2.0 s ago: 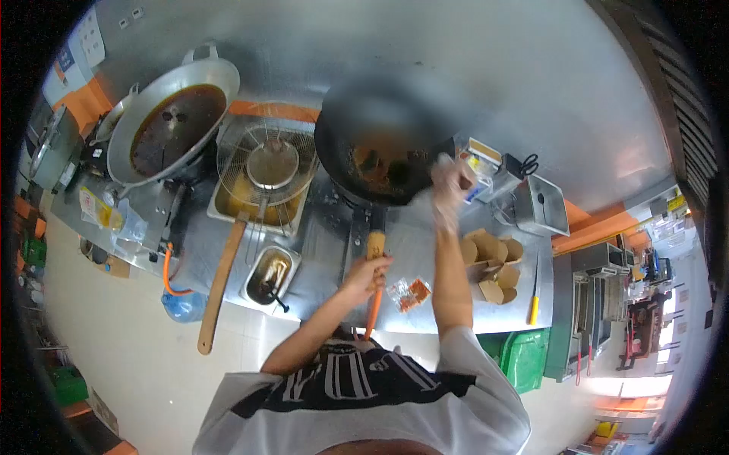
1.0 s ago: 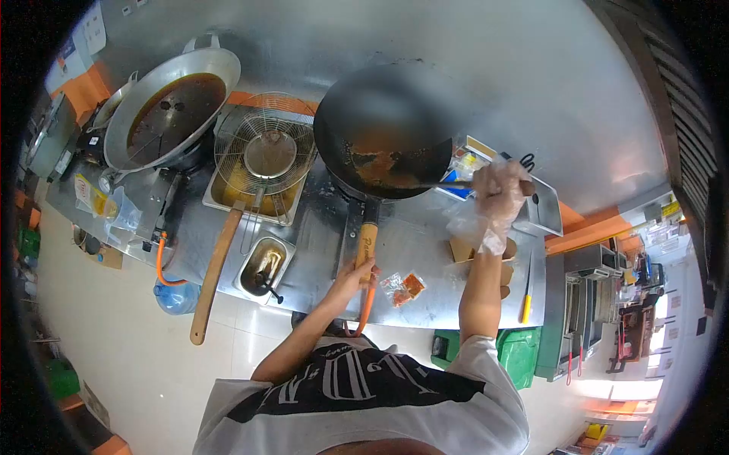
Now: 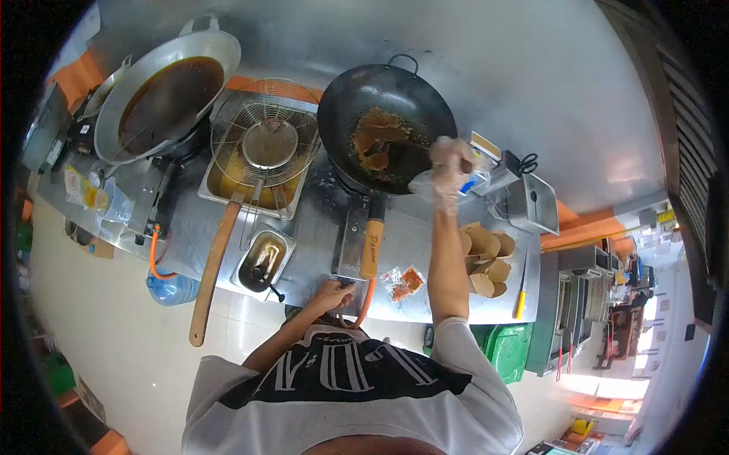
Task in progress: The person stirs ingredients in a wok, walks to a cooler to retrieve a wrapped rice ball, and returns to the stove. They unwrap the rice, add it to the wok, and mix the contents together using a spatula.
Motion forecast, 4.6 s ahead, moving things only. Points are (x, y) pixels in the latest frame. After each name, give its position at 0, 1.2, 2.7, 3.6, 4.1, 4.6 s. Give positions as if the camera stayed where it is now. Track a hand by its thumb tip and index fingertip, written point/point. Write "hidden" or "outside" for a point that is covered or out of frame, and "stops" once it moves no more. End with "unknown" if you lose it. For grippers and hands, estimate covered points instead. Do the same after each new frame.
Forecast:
metal spatula with wooden handle: (431, 157) (470, 161) (460, 151) (470, 174) (460, 163) (445, 168)
left hand: (354, 284)/(351, 291) (362, 307)/(358, 310) (365, 314)/(361, 315) (358, 252)/(379, 256) (395, 241)/(391, 244) (378, 241)/(385, 242)
right hand: (446, 144)/(450, 151) (492, 131)/(492, 128) (466, 127)/(466, 144) (474, 151)/(477, 167) (486, 125)/(481, 140) (463, 144)/(464, 159)

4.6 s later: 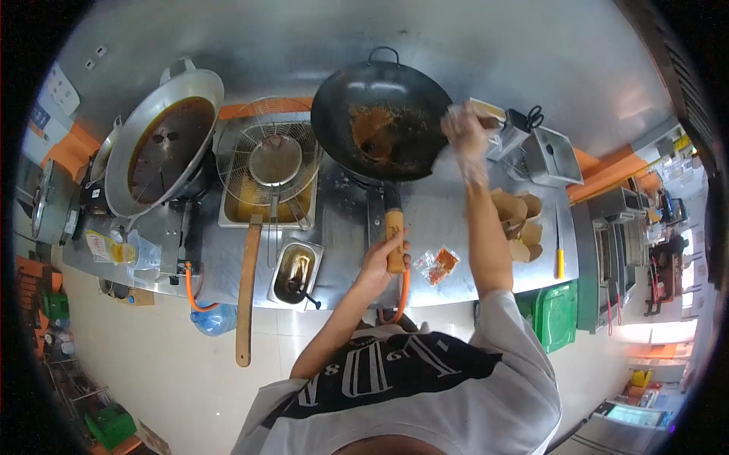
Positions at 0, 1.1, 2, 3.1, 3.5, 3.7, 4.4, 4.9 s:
metal spatula with wooden handle: (444, 141) (478, 197) (468, 176) (465, 180) (464, 180) (464, 180) (464, 180) (496, 178)
left hand: (398, 229)/(406, 229) (400, 274)/(392, 271) (423, 263)/(407, 259) (415, 273)/(402, 267) (414, 274)/(401, 269) (413, 275)/(401, 270) (410, 278)/(400, 274) (397, 287)/(389, 281)
right hand: (455, 113)/(461, 128) (515, 219)/(505, 200) (476, 184)/(477, 173) (489, 193)/(481, 185) (487, 191)/(480, 183) (485, 195)/(479, 184) (487, 190)/(478, 183) (525, 195)/(525, 176)

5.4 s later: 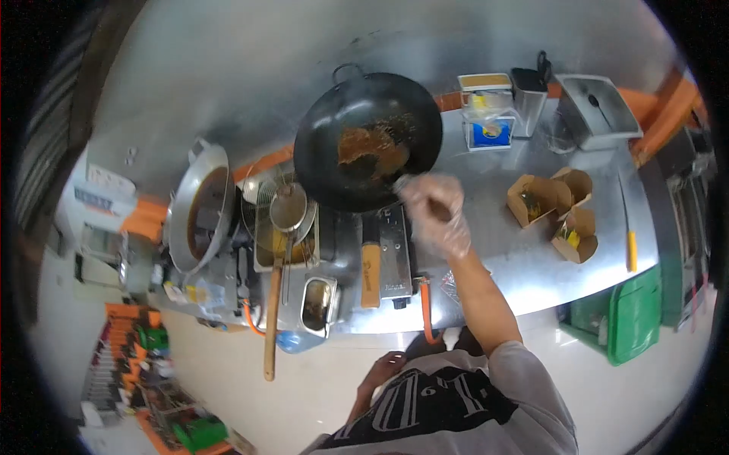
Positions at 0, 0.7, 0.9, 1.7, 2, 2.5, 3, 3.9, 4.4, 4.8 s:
metal spatula with wooden handle: (401, 188) (357, 163) (358, 155) (381, 154) (361, 173) (337, 142) (368, 147) hidden hidden hidden
left hand: (403, 359)/(403, 352) (382, 362)/(385, 355) (392, 362)/(390, 356) (376, 392)/(380, 387) (393, 405)/(397, 403) (385, 378)/(386, 377) (376, 375)/(380, 373) (437, 395)/(436, 393) outside unknown
right hand: (403, 191)/(401, 195) (368, 135)/(376, 147) (381, 122)/(388, 139) (382, 94)/(392, 85) (353, 88)/(357, 97) (323, 73)/(328, 89) (357, 121)/(371, 112) outside (630, 450)/(624, 449) unknown

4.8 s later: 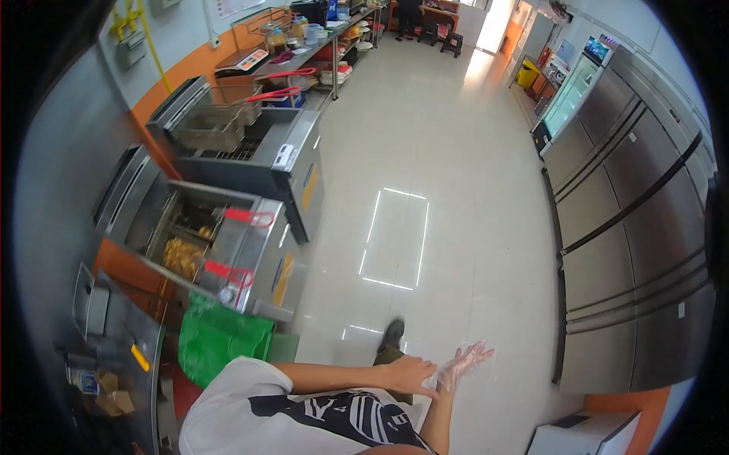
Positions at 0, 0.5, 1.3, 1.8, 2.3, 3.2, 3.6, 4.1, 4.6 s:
white plastic rice paddle: hidden hidden (306, 2) (306, 2) (307, 2) (338, 21) stops
rice ball in white wrapper: hidden hidden hidden hidden hidden hidden hidden outside (318, 12)
left hand: (435, 389)/(425, 376) (448, 149)/(439, 152) (389, 43)/(386, 46) (360, 22)/(358, 25) outside outside outside outside outside
right hand: (479, 342)/(493, 349) (441, 112)/(448, 115) (431, 111)/(433, 114) (363, 11)/(364, 8) outside outside outside outside (319, 10)/(318, 12)

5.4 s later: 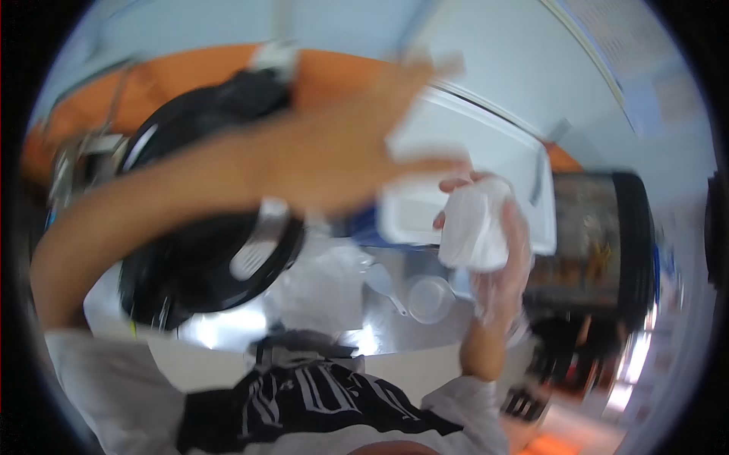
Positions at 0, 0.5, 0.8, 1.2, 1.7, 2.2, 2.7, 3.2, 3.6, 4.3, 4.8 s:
rice ball in white wrapper: (475, 225) (144, 414) (138, 442) (105, 425) hidden hidden hidden hidden hidden hidden hidden
left hand: (436, 191)/(433, 87) (116, 422)/(116, 395) (126, 437)/(125, 429) (99, 428)/(98, 423) unknown
right hand: (514, 199)/(474, 175) (133, 437)/(109, 422) (131, 454)/(116, 444) (103, 435)/(91, 422) unknown

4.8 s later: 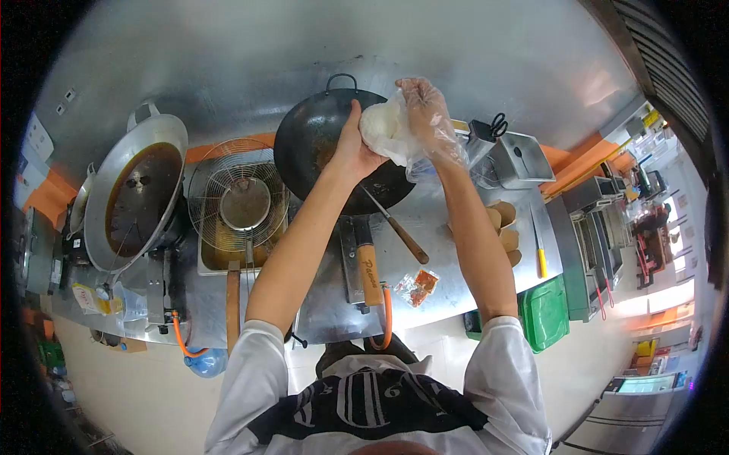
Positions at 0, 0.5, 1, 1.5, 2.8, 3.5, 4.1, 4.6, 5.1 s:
metal spatula with wooden handle: (379, 208) (379, 208) (381, 200) (396, 171) (420, 178) (412, 156) (390, 155) (433, 161) (408, 186)
rice ball in white wrapper: (387, 127) (402, 85) (297, 183) (305, 299) (298, 214) (302, 254) (286, 264) (304, 223) (332, 181)
left hand: (355, 97)/(391, 107) (374, 40)/(396, 69) (318, 197)/(280, 162) (327, 313)/(291, 278) (317, 230)/(282, 189) (322, 268)/(284, 230) (307, 279)/(268, 247) (322, 237)/(284, 195) (340, 195)/(311, 147)
right hand: (403, 84)/(398, 85) (383, 102)/(393, 82) (411, 231)/(408, 209) (430, 176)/(429, 174) (452, 162)/(455, 160) (436, 143)/(439, 138) (423, 159)/(419, 155) (465, 161)/(470, 163) (449, 207)/(446, 201)

